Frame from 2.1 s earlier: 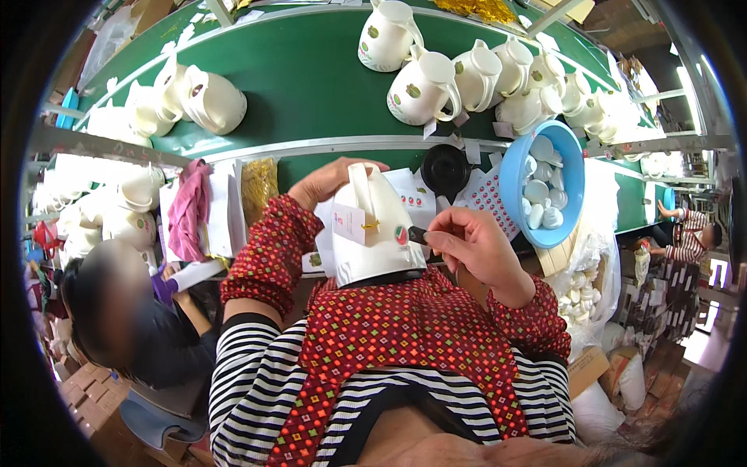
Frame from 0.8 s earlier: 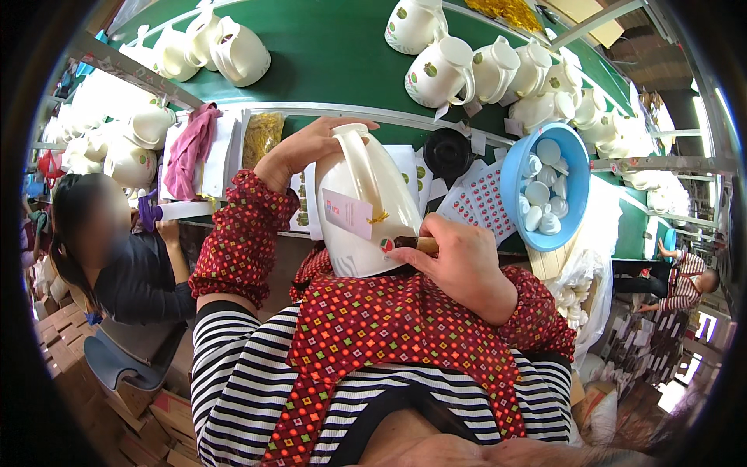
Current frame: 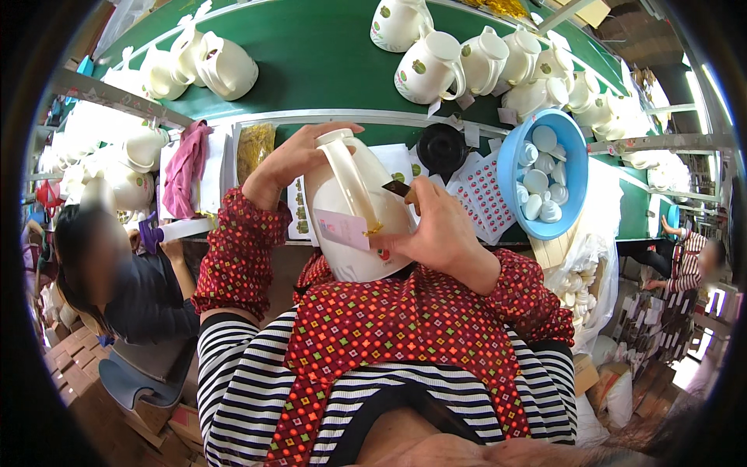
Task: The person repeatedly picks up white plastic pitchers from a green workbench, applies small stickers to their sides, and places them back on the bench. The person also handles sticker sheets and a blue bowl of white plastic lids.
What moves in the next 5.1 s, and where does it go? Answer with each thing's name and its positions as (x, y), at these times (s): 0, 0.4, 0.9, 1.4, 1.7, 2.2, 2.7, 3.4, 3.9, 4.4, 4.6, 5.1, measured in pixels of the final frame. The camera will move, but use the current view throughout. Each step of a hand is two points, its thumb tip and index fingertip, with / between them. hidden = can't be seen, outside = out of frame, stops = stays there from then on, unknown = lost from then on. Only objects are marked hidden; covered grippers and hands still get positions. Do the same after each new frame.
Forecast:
white plastic pitcher: (360, 210) (357, 169) (376, 171) (367, 162) (362, 157) (356, 152) (372, 159) (362, 68) (377, 57) stops
white plastic pitcher: (228, 68) (228, 68) (228, 68) (228, 68) (228, 68) (228, 68) (228, 68) (228, 68) (228, 68) (274, 76) (343, 116) (374, 148)
small knife with yellowish handle: (403, 191) (461, 182) (445, 158) (449, 163) (449, 163) (449, 163) (449, 163) (449, 163) (449, 163) (449, 163) hidden hidden
white plastic lid: hidden hidden hidden hidden hidden (547, 164) (430, 146) (357, 41) (382, 35) stops
white plastic lid: hidden hidden hidden hidden hidden hidden hidden (463, 193) (463, 215) (455, 173) (434, 146) (391, 134)
left hand: (353, 152)/(361, 135) (346, 165)/(351, 115) (373, 193)/(385, 146) (374, 183)/(337, 137) (365, 184)/(319, 146) (370, 170)/(334, 136) (410, 181)/(390, 142) (363, 64)/(339, 48) (300, 55)/(257, 58) (268, 80)/(244, 80) (336, 130)/(310, 105) (385, 171)/(359, 130)
right hand: (375, 250)/(409, 203) (457, 191)/(460, 183) (451, 160)/(457, 145) (519, 184)/(540, 170) (532, 176)/(549, 165) (541, 161)/(545, 154) (450, 133)/(439, 128) (470, 177)/(466, 173) (471, 205)/(467, 196) (468, 161)/(452, 157) (441, 155)/(441, 126) (398, 158)/(376, 118)

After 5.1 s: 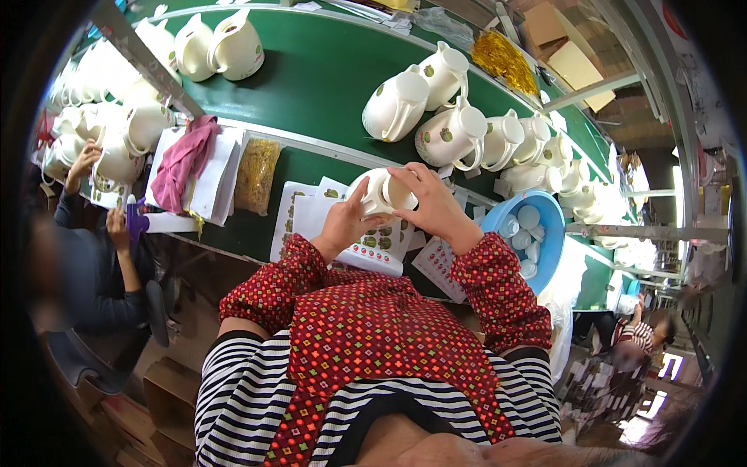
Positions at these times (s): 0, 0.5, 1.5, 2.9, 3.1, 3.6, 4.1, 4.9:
white plastic pitcher: (376, 196) (372, 199) (376, 196) (380, 190) (370, 186) (359, 197) stops
small knife with yellowish handle: hidden hidden hidden (433, 218) (435, 214) (397, 258) (394, 262) (392, 265)
white plastic lid: (400, 190) (386, 192) (396, 190) (372, 151) (365, 140) (357, 190) stops
left hand: (381, 220)/(367, 175) (383, 219)/(370, 174) (387, 220)/(371, 175) (373, 186)/(363, 159) (365, 162)/(363, 145) (354, 232)/(331, 195) (360, 284)/(373, 269) (357, 285)/(373, 276)
right hand: (400, 213)/(391, 172) (406, 206)/(376, 190) (408, 205)/(399, 166) (426, 227)/(436, 222) (427, 224)/(432, 221) (396, 263)/(395, 264) (390, 266)/(390, 263) (389, 268)/(393, 267)

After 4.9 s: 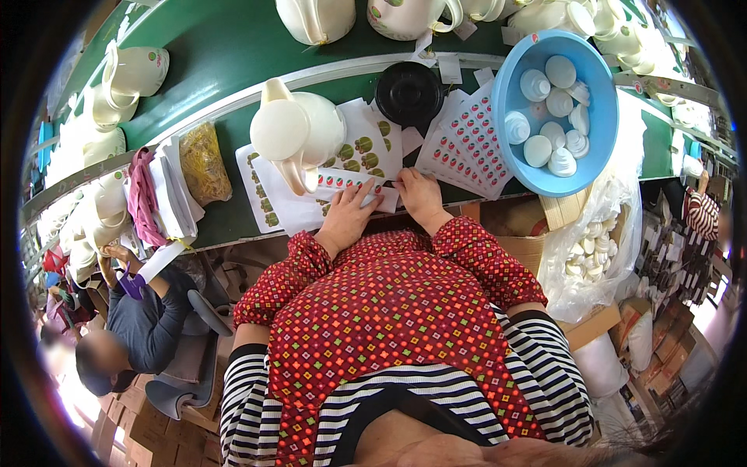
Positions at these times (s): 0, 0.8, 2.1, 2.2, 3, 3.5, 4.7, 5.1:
white plastic pitcher: (299, 131) (299, 131) (299, 131) (302, 125) (320, 194) (311, 191) outside (260, 17)
small knife with yellowish handle: (392, 183) (389, 182) (412, 181) (407, 179) (358, 220) (349, 214) (446, 157) (439, 104)
white plastic lid: (279, 130) (279, 130) (279, 130) (286, 120) (277, 140) (260, 139) outside outside
small red and green sticker: (378, 185) (378, 185) (391, 185) (386, 187) (330, 252) (326, 244) hidden hidden
left hand: (367, 216)/(381, 199) (367, 217)/(380, 200) (320, 195)/(299, 178) (324, 181)/(315, 170) (317, 145)/(324, 166) (308, 143)/(315, 161) (242, 19)/(258, 21) (240, 51)/(242, 59)
right hand: (397, 183)/(402, 180) (396, 180)/(400, 178) (401, 183)/(422, 182) (398, 186)/(418, 183) (343, 243)/(368, 219) (336, 242)/(354, 212) (434, 166)/(447, 161) (440, 111)/(444, 100)

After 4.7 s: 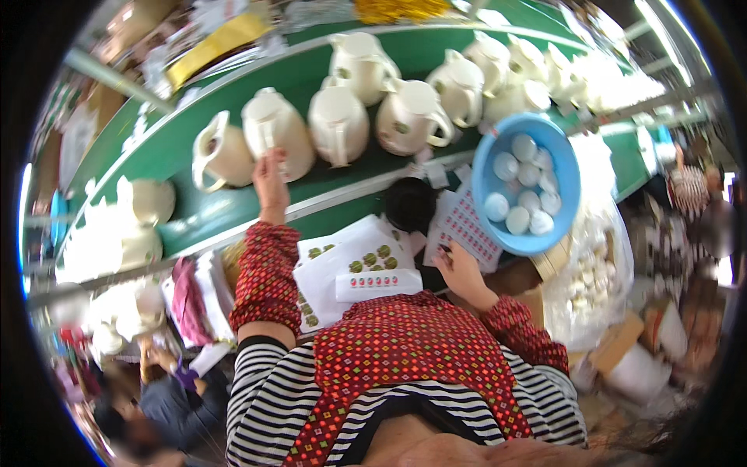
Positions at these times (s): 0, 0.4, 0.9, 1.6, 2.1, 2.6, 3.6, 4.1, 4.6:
white plastic pitcher: (278, 134) (290, 152) stops
white plastic pitcher: (222, 154) (222, 154) (224, 157) (334, 250) (339, 246) (335, 246) stops
small knife with yellowish handle: (445, 249) (432, 205) (423, 206) stops
white plastic lid: (265, 111) (276, 137) stops
white plastic lid: hidden hidden hidden hidden hidden (493, 189) (336, 243) (332, 244) (339, 238)
left hand: (270, 151)/(282, 152) (271, 179)/(272, 184) (221, 170)/(201, 164) (336, 274)/(301, 257) (345, 270)/(304, 248) (343, 270)/(301, 249) (355, 264)/(311, 243) stops
right hand: (436, 258)/(446, 252) (434, 211)/(435, 201) (476, 194)/(480, 179) (498, 200)/(503, 182) (494, 175)/(504, 159) (488, 207)/(482, 190) (341, 268)/(318, 240) (348, 258)/(313, 243) (358, 252)/(317, 227)

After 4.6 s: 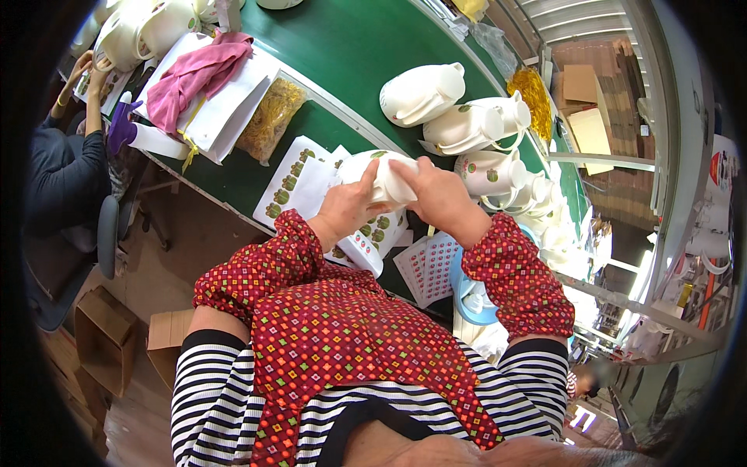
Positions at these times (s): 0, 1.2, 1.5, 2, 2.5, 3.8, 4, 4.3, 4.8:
white plastic pitcher: (373, 177) (379, 166) (387, 170) (382, 173) (367, 140) (363, 142) (363, 142) (363, 142) (372, 141)
white plastic lid: (400, 180) (405, 167) (416, 166) (413, 166) (378, 136) (380, 135) (380, 135) (380, 135) (390, 131)
strip of red stickers: (362, 251) (362, 251) (362, 251) (362, 251) (362, 251) (357, 245) (359, 243) (357, 227) (344, 219)
small red and green sticker: hidden hidden hidden hidden hidden (375, 243) (378, 243) (386, 239) (401, 243)
left hand: (387, 209)/(376, 158) (387, 193)/(381, 144) (404, 198)/(380, 160) (396, 200)/(379, 161) (360, 171)/(343, 132) (359, 234)/(353, 237) (360, 231)/(356, 234) (339, 214)/(338, 203) (359, 187)/(351, 176)
right hand: (407, 203)/(405, 157) (391, 185)/(399, 148) (398, 164)/(421, 145) (399, 171)/(414, 149) (396, 218)/(406, 207) (377, 246)/(381, 242) (378, 245)/(383, 242) (385, 242)/(391, 239) (401, 245)/(406, 242)

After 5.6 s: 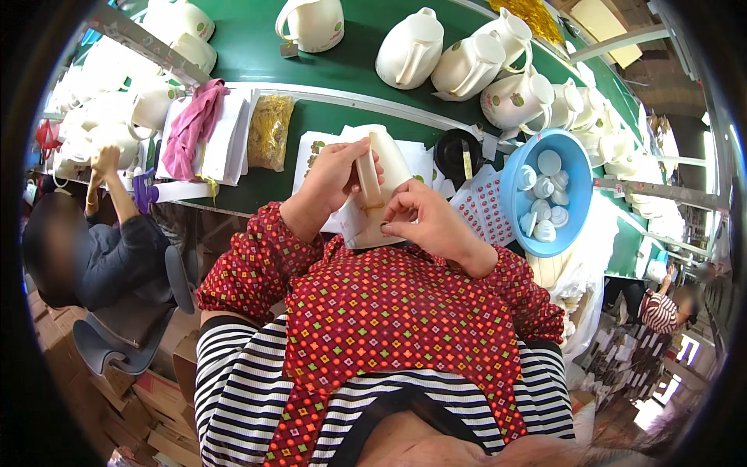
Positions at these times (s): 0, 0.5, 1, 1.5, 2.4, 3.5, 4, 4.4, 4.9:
white plastic pitcher: (377, 187) (375, 185) (371, 171) (376, 5) (419, 52) stops
white plastic pitcher: (314, 23) (314, 23) (314, 23) (314, 23) (314, 23) (314, 23) (314, 23) (322, 17) (343, 58)
white plastic lid: (369, 132) (369, 129) (356, 115) outside (435, 34) stops
strip of red stickers: (371, 192) (371, 192) (371, 192) (371, 192) (371, 192) (377, 203) (380, 171) stops
small red and green sticker: hidden hidden hidden (377, 188) (377, 188) (388, 193) (414, 183) (437, 195) (441, 160)
left hand: (362, 138)/(372, 155) (368, 136)/(377, 155) (361, 133)/(370, 151) (381, 42)/(382, 42) (362, 106)/(362, 96) (373, 201)/(372, 202) (363, 153)/(350, 131) (300, 29)/(284, 35) (288, 43)/(290, 52)
right hand: (386, 231)/(388, 225) (382, 236)/(385, 217) (379, 233)/(402, 159) (429, 226)/(433, 219) (417, 205)/(420, 195) (394, 199)/(388, 190) (417, 188)/(419, 181) (440, 199)/(442, 197) (443, 171)/(451, 165)

